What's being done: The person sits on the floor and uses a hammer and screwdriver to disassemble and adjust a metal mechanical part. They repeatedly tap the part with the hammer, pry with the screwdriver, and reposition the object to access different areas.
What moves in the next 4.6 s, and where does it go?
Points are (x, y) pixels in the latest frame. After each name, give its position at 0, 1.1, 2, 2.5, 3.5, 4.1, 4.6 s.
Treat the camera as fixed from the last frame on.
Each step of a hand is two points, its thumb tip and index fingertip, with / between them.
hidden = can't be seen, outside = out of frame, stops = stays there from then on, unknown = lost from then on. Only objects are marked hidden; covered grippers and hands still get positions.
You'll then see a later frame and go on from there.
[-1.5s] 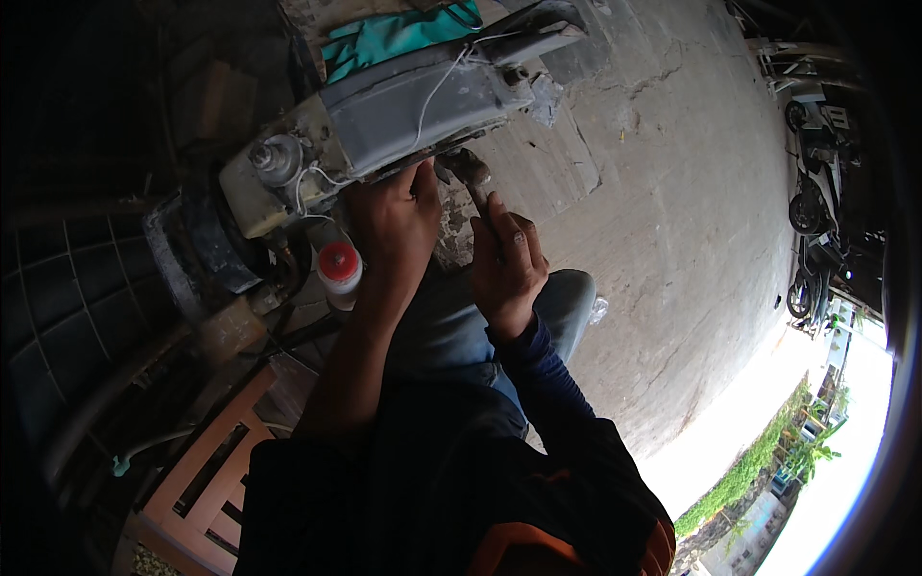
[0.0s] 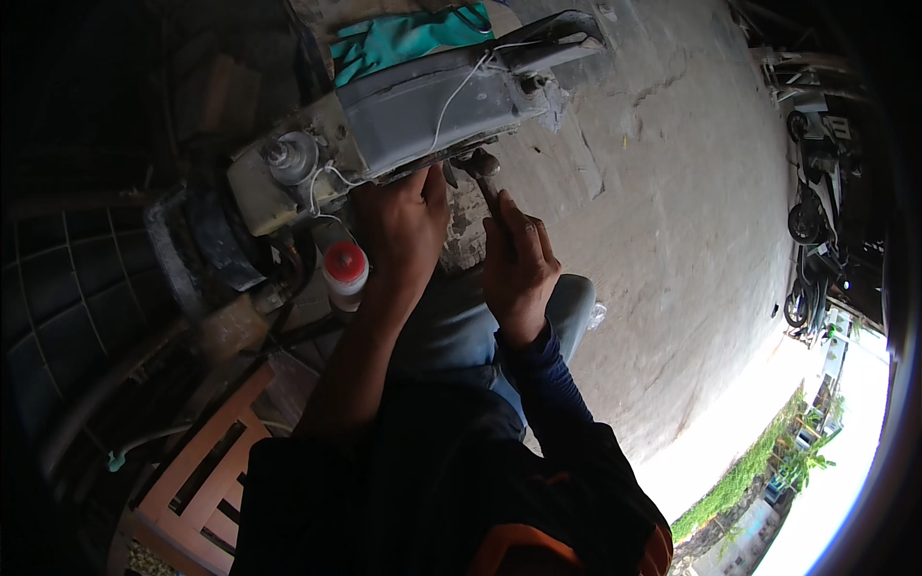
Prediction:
ball-peen hammer: (491, 200) (491, 202) (489, 202) (493, 201) (486, 199) (490, 206) (519, 225)
left hand: (437, 163)/(436, 151) (440, 167)/(438, 158) (437, 166)/(436, 149) (426, 175)/(417, 151) (425, 175)/(417, 155) (421, 166)/(416, 160) (383, 172)/(384, 142)
right hand: (489, 224)/(506, 194) (493, 225)/(506, 197) (488, 222)/(502, 191) (492, 220)/(509, 190) (486, 226)/(505, 193) (477, 219)/(488, 199) (437, 175)/(446, 161)

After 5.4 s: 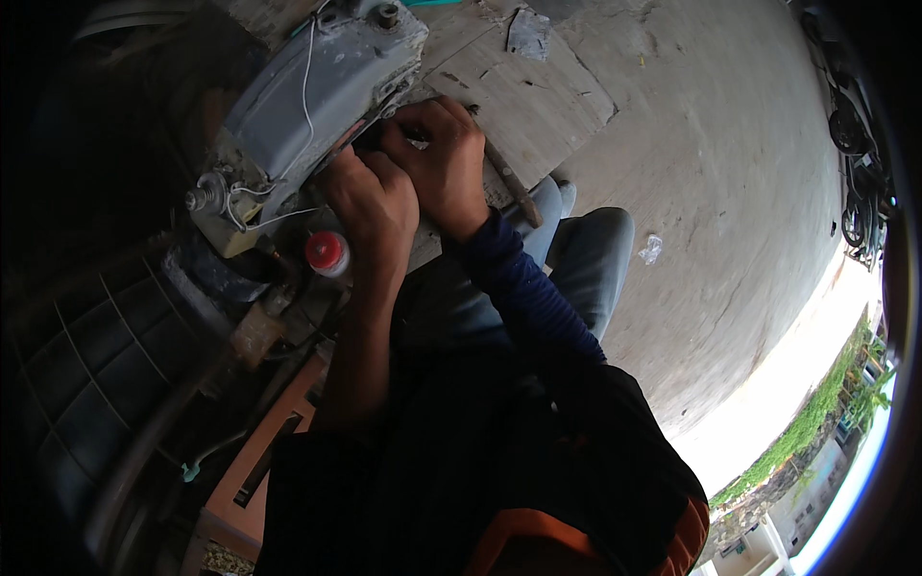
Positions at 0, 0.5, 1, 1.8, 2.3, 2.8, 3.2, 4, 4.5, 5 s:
left hand: (366, 148)/(362, 117) (370, 150)/(362, 122) (372, 153)/(363, 129) (367, 151)/(358, 142) (372, 144)/(367, 125) (376, 141)/(373, 121) (393, 134)/(390, 118) (392, 122)/(387, 119) stops
right hand: (392, 133)/(397, 123) (416, 120)/(416, 111) (412, 132)/(416, 119) (414, 122)/(406, 110) (421, 125)/(408, 109) (420, 122)/(407, 109) (421, 125)/(400, 109) (408, 119)/(400, 110) (401, 117)/(399, 109) (399, 109)/(402, 113)

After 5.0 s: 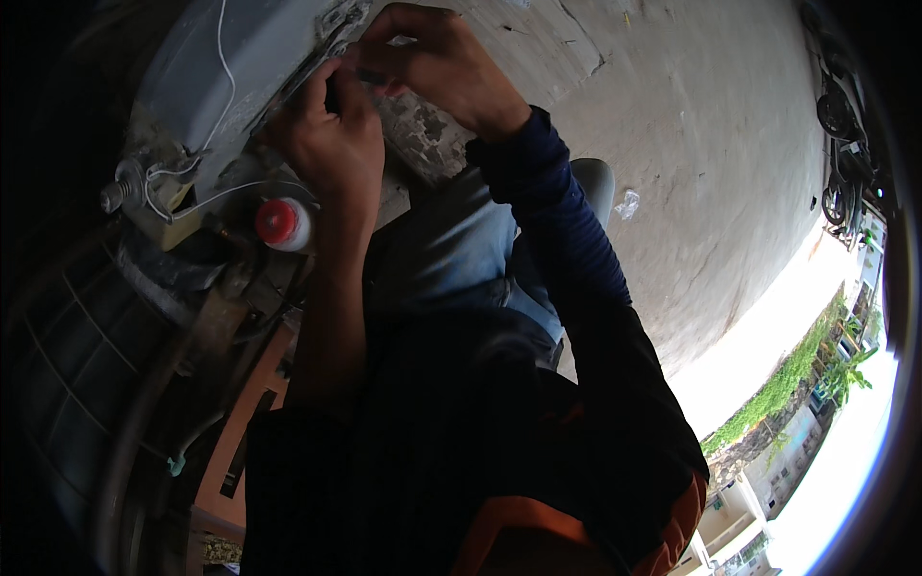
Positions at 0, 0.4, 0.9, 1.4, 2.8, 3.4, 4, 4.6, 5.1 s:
ball-peen hammer: hidden (460, 102) (470, 89) (438, 103) (453, 117) (443, 110) (431, 116) (451, 116) (457, 115)
right hand: (356, 53)/(361, 59) (447, 109)/(465, 89) (475, 117)/(481, 89) (443, 133)/(448, 95) (446, 152)/(464, 119) (440, 149)/(454, 113) (436, 149)/(446, 113) (438, 151)/(448, 114) (445, 151)/(463, 117)

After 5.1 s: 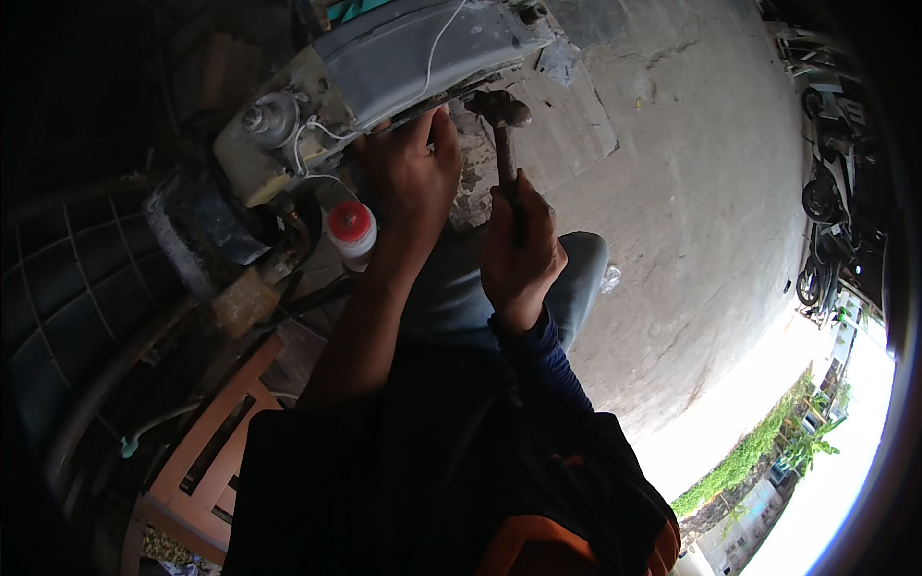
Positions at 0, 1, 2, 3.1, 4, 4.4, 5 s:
ball-peen hammer: (506, 170) (511, 172) (504, 160) (520, 169) (533, 156) stops
left hand: (435, 106)/(438, 102) (430, 123)/(428, 103) (445, 122)/(438, 108) (439, 112)/(428, 108) (404, 132)/(395, 95) (412, 134)/(409, 97) (411, 134)/(407, 98)
right hand: (498, 198)/(522, 173) (507, 204)/(523, 178) (502, 196)/(518, 172) (515, 198)/(526, 180) (441, 122)/(451, 105) (451, 115)/(449, 105) (459, 109)/(456, 104)

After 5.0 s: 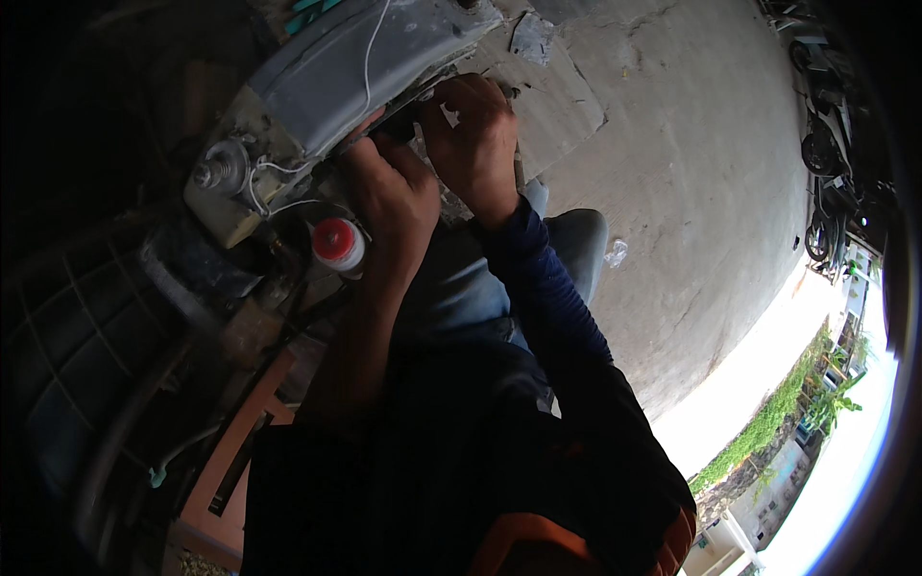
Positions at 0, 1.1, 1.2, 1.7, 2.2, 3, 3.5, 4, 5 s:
ball-peen hammer: (516, 144) (516, 144) (516, 144) (516, 144) (516, 144) (516, 130) (513, 114) (541, 93) (541, 93)
left hand: (385, 139)/(375, 104) (388, 137)/(375, 103) (388, 137)/(374, 103) (379, 146)/(368, 107) (380, 148)/(369, 109) (378, 141)/(361, 109) (379, 140)/(356, 115) (375, 143)/(359, 115) (199, 239)/(127, 184)
right hand: (430, 107)/(426, 101) (435, 105)/(430, 96) (436, 102)/(433, 93) (421, 122)/(417, 111) (422, 110)/(420, 99) (481, 124)/(488, 122) (497, 135)/(510, 115) (430, 105)/(409, 108) (393, 112)/(394, 108)

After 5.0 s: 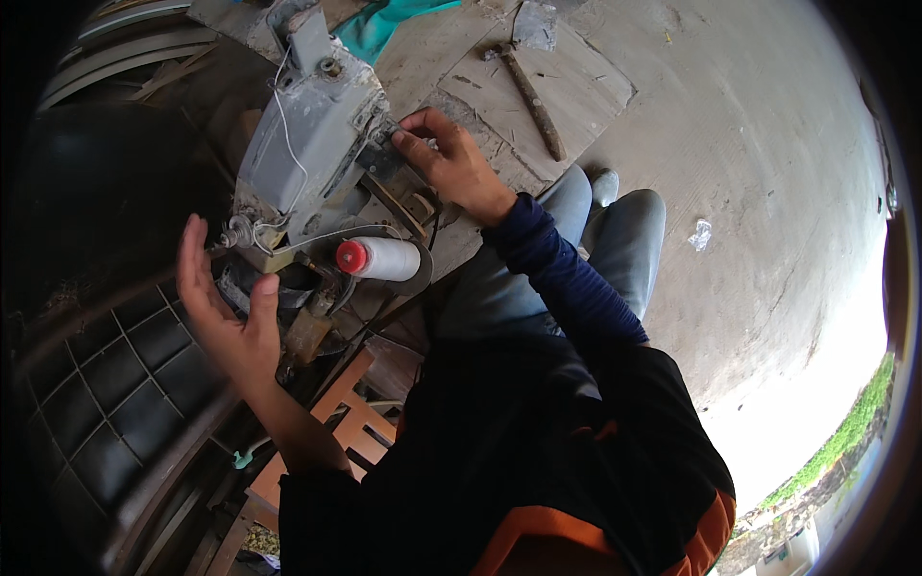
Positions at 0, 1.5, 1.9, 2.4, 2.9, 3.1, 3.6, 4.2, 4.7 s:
gray portable sewing machine with thread spool: (310, 187) (287, 206) (600, 183) (639, 171) (608, 147) (594, 136) (596, 132) (548, 143) (479, 107)
left hand: (252, 264)/(196, 234) (197, 335)/(205, 307) (327, 164)/(360, 147) (500, 104)/(515, 120) (496, 107)/(501, 125) (487, 106)/(485, 108) (671, 32)/(619, 54) outside/(534, 30) (442, 1)/outside
right hand: (399, 139)/(405, 134) (422, 231)/(441, 191) (714, 275)/(713, 252) (705, 271)/(701, 262) (677, 253)/(670, 243) (670, 244)/(668, 237) (656, 251)/(671, 225) (553, 275)/(601, 239) (542, 257)/(657, 175)

